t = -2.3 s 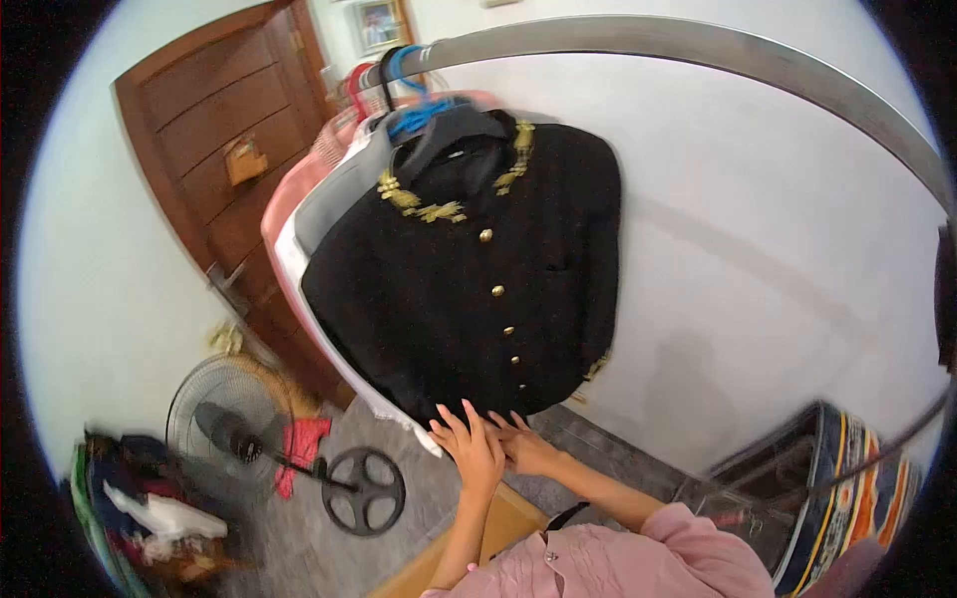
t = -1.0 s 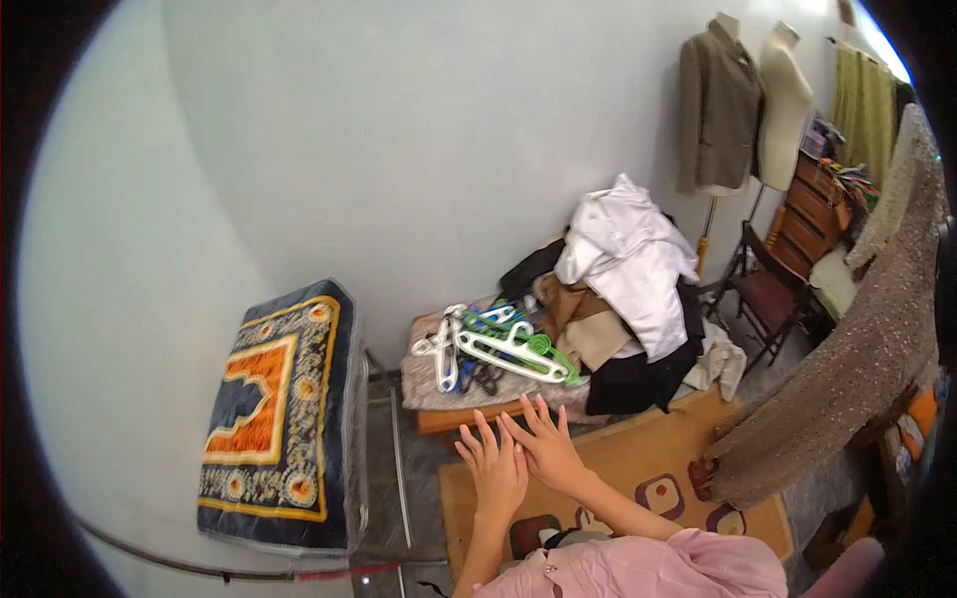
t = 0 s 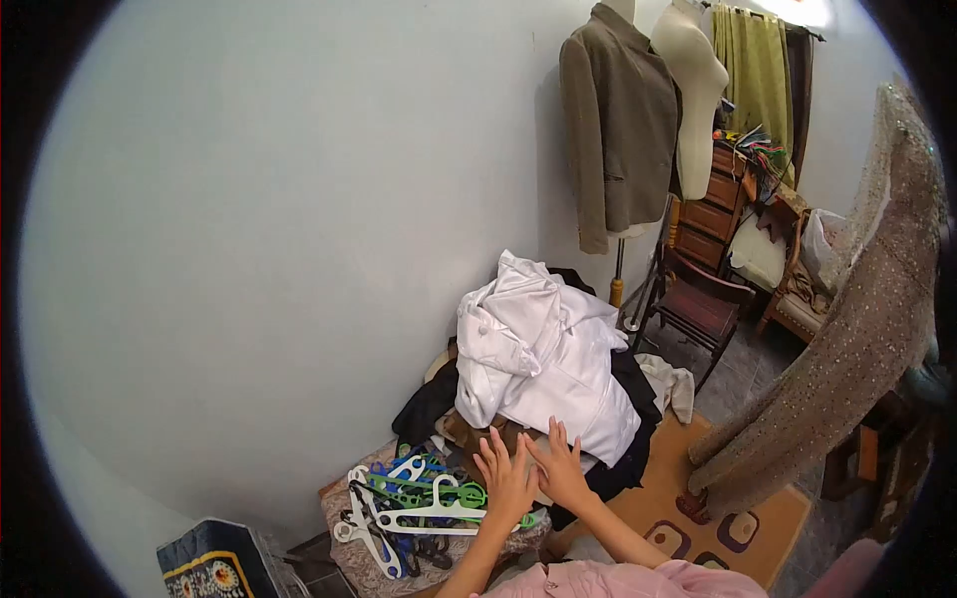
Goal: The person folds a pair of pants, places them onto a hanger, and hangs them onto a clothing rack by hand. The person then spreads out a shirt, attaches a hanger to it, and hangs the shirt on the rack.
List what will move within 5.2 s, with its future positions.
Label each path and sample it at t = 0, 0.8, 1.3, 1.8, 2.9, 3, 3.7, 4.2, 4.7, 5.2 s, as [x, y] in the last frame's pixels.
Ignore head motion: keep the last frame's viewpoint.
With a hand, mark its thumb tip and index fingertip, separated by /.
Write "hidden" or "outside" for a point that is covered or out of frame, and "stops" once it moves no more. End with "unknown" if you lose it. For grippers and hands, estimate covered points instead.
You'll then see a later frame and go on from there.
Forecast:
white pants: [576, 389] [576, 389] [555, 379] [556, 374] [567, 377] [560, 377] [556, 412] [550, 417] [545, 433] [528, 457]
left hand: [536, 467]/[521, 435] [537, 314]/[527, 288] [532, 319]/[532, 314] [536, 322]/[532, 307] [540, 334]/[537, 329] [535, 332]/[529, 333] [539, 399]/[535, 404] [540, 428]/[527, 407] [523, 446]/[526, 418] [485, 497]/[484, 474]
right hand: [534, 467]/[524, 437] [558, 310]/[545, 287] [552, 309]/[545, 303] [551, 306]/[540, 292] [578, 343]/[575, 336] [573, 349]/[575, 343] [546, 369]/[525, 361] [561, 404]/[543, 392] [596, 425]/[574, 411] [591, 411]/[576, 401]

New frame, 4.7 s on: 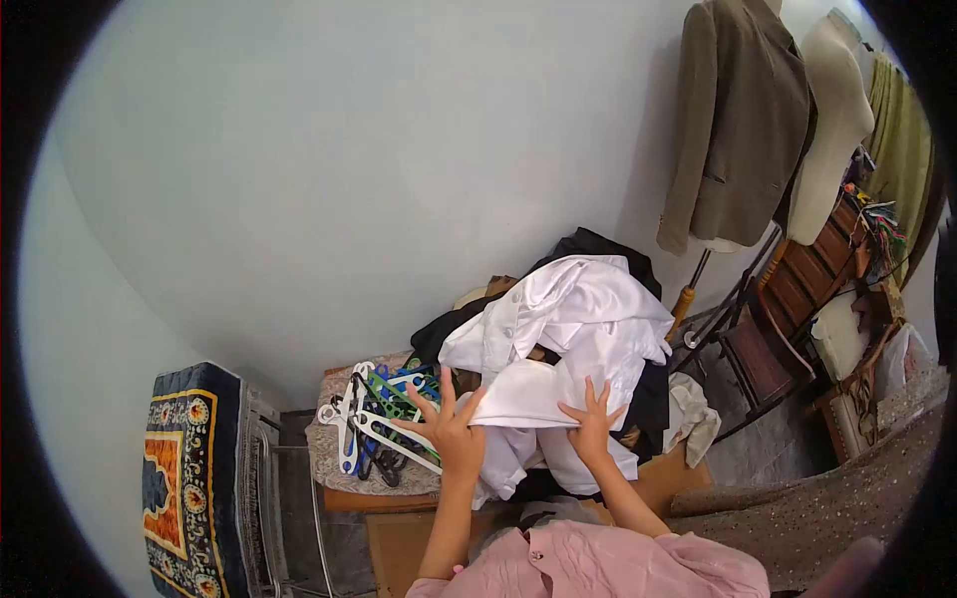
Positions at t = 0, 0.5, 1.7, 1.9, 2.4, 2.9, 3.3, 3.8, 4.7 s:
white pants: [531, 411] [495, 433] [300, 542] [248, 550] [169, 533] [159, 505] [161, 503] [152, 485] [160, 459]
left hand: [471, 417]/[487, 391] [407, 445]/[414, 424] outside/[265, 595] outside [143, 576]/[139, 571] [119, 532]/[114, 527] [150, 447]/[140, 431] [144, 429]/[140, 417] [143, 479]/[133, 471]
right hand: [573, 432]/[558, 406] [565, 417]/[551, 400] [302, 417]/[286, 416] [242, 433]/[229, 433] [159, 429]/[151, 427] [137, 427]/[128, 429] [153, 436]/[144, 430] [166, 412]/[165, 407] [153, 348]/[145, 341]

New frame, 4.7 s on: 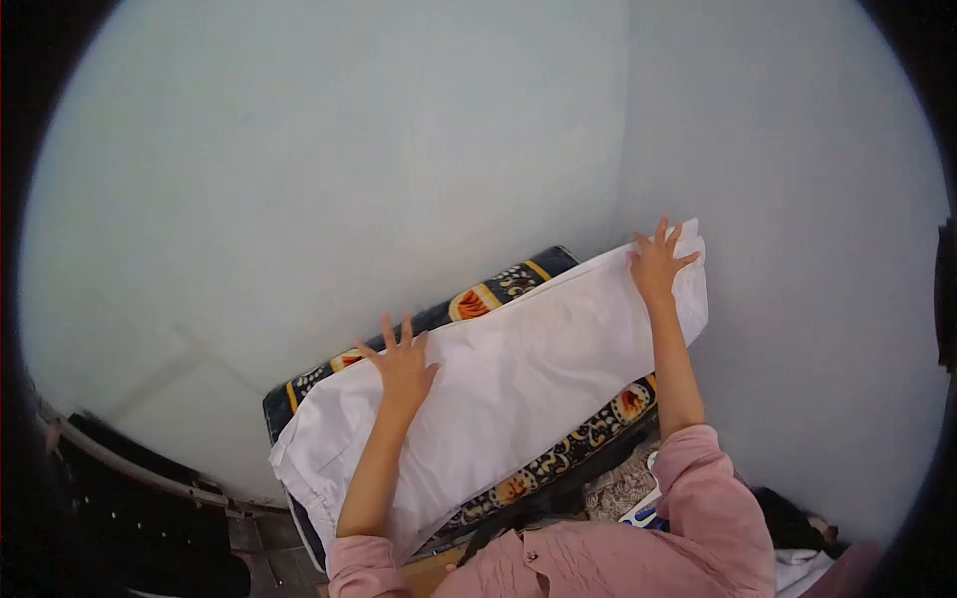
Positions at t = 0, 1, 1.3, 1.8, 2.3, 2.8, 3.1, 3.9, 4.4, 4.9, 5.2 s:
white pants: [501, 381] [465, 420] [459, 411] [454, 417] [460, 421] [471, 420] stops
left hand: [435, 366]/[427, 340] [318, 453]/[279, 432] [302, 458]/[293, 432] [260, 410]/[239, 376] [330, 481]/[288, 460] [341, 479]/[319, 446] [340, 475]/[317, 449] [347, 469]/[318, 445] [349, 404]/[317, 392] unknown
right hand: [638, 257]/[634, 235] [332, 413]/[329, 400] [307, 399]/[308, 387] [297, 369]/[299, 349] [416, 461]/[389, 440] [381, 481]/[366, 443] [546, 383]/[547, 353] [548, 339]/[564, 317] [503, 336]/[498, 314] [432, 452]/[406, 429] [593, 316]/[601, 295]

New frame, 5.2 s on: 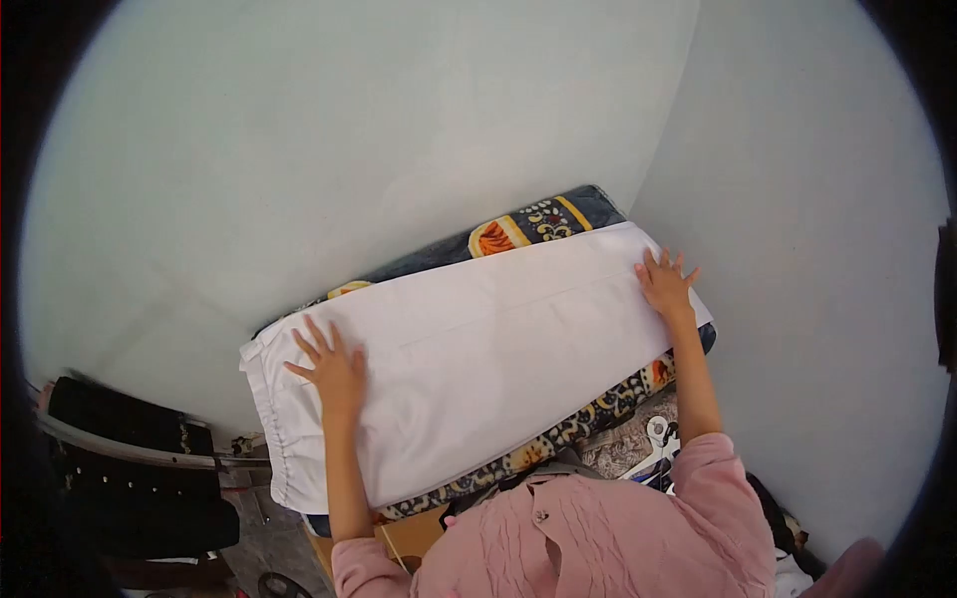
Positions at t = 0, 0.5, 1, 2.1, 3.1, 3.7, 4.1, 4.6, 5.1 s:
white pants: [478, 359] [478, 359] [473, 354] [466, 361] [472, 347] [465, 349] [462, 349] [461, 355] [403, 373]
left hand: [361, 348]/[330, 325] [511, 420]/[474, 371] [508, 421]/[527, 400] [491, 433]/[486, 380] [495, 419]/[484, 374] [493, 423]/[477, 380] [454, 428]/[436, 388] [573, 389]/[562, 351] [286, 431]/[264, 432]
right hand: [631, 271]/[640, 249] [650, 305]/[655, 273] [633, 380]/[623, 328] [627, 256]/[625, 240] [563, 301]/[571, 267] [604, 384]/[592, 319] [648, 331]/[626, 306] [680, 199]/[684, 179] [406, 440]/[364, 433]

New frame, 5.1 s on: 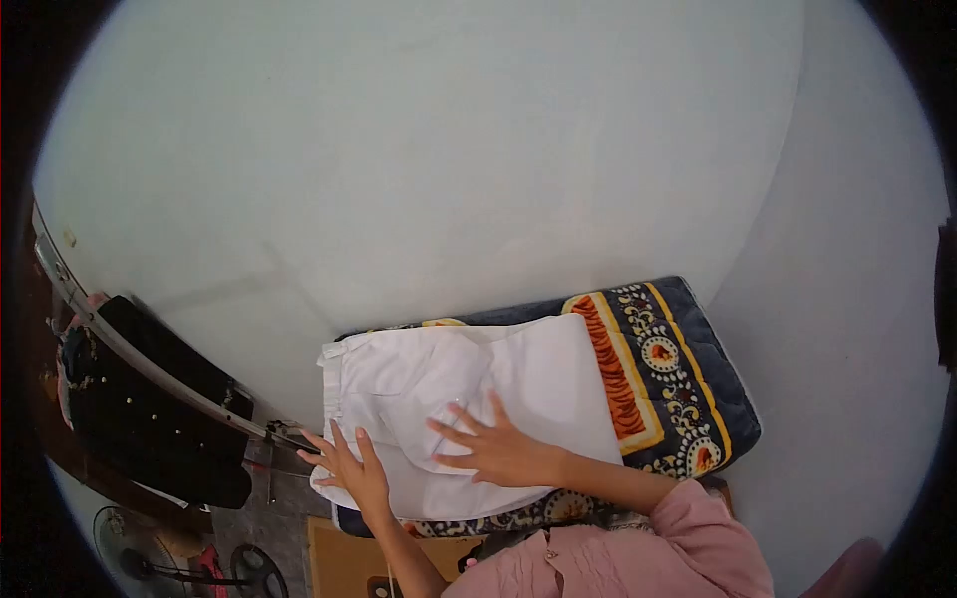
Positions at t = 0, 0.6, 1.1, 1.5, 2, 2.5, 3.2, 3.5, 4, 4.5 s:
white pants: [471, 411] [471, 414] [487, 411] [536, 410] [531, 412] [531, 410] [512, 415] [526, 406] stops
left hand: [357, 429]/[332, 423] [426, 433]/[398, 427] [423, 431]/[405, 429] [487, 453]/[456, 439] [489, 443]/[467, 441] [488, 442]/[471, 439] [417, 467]/[377, 429] [435, 439]/[405, 403] [439, 443]/[406, 408] unknown
right hand: [469, 466]/[435, 450] [596, 399]/[604, 390] [634, 381]/[637, 376] [703, 379]/[707, 366] [665, 399]/[671, 381] [658, 408]/[663, 391] [625, 412]/[640, 385] [442, 432]/[433, 402] [558, 356]/[578, 330] [660, 374]/[675, 356]

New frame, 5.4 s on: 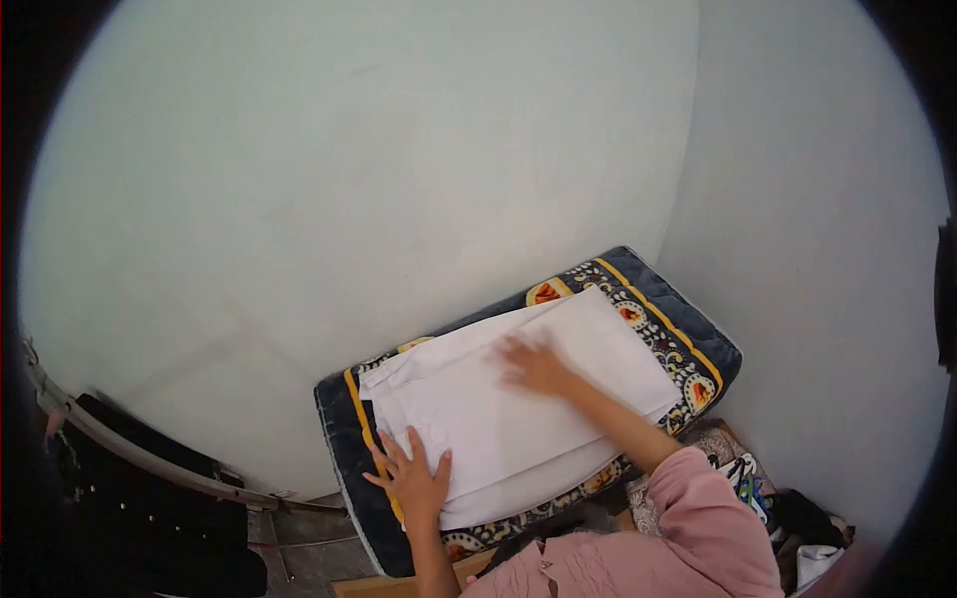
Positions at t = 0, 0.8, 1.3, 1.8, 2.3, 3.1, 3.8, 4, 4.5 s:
black plastic hanger: hidden hidden [727, 493] [727, 493] [727, 493] [726, 484] [720, 489] [720, 507] [752, 479]
white plastic hanger: hidden hidden [717, 558] [717, 558] [717, 558] [743, 543] [759, 538] [773, 534] [801, 536]
left hand: [449, 455]/[409, 432] [452, 454]/[412, 428] [658, 482]/[668, 450] [685, 538]/[701, 521] [676, 543]/[676, 539] [685, 522]/[689, 514] [684, 501]/[682, 496] [690, 515]/[687, 512] [720, 511]/[716, 507]
right hand: [501, 383]/[491, 356] [691, 395]/[702, 376] [669, 469]/[684, 442] [691, 541]/[704, 522] [699, 536]/[707, 521] [726, 523]/[730, 519] [724, 534]/[728, 525] [735, 533]/[738, 524] [759, 494]/[794, 463]

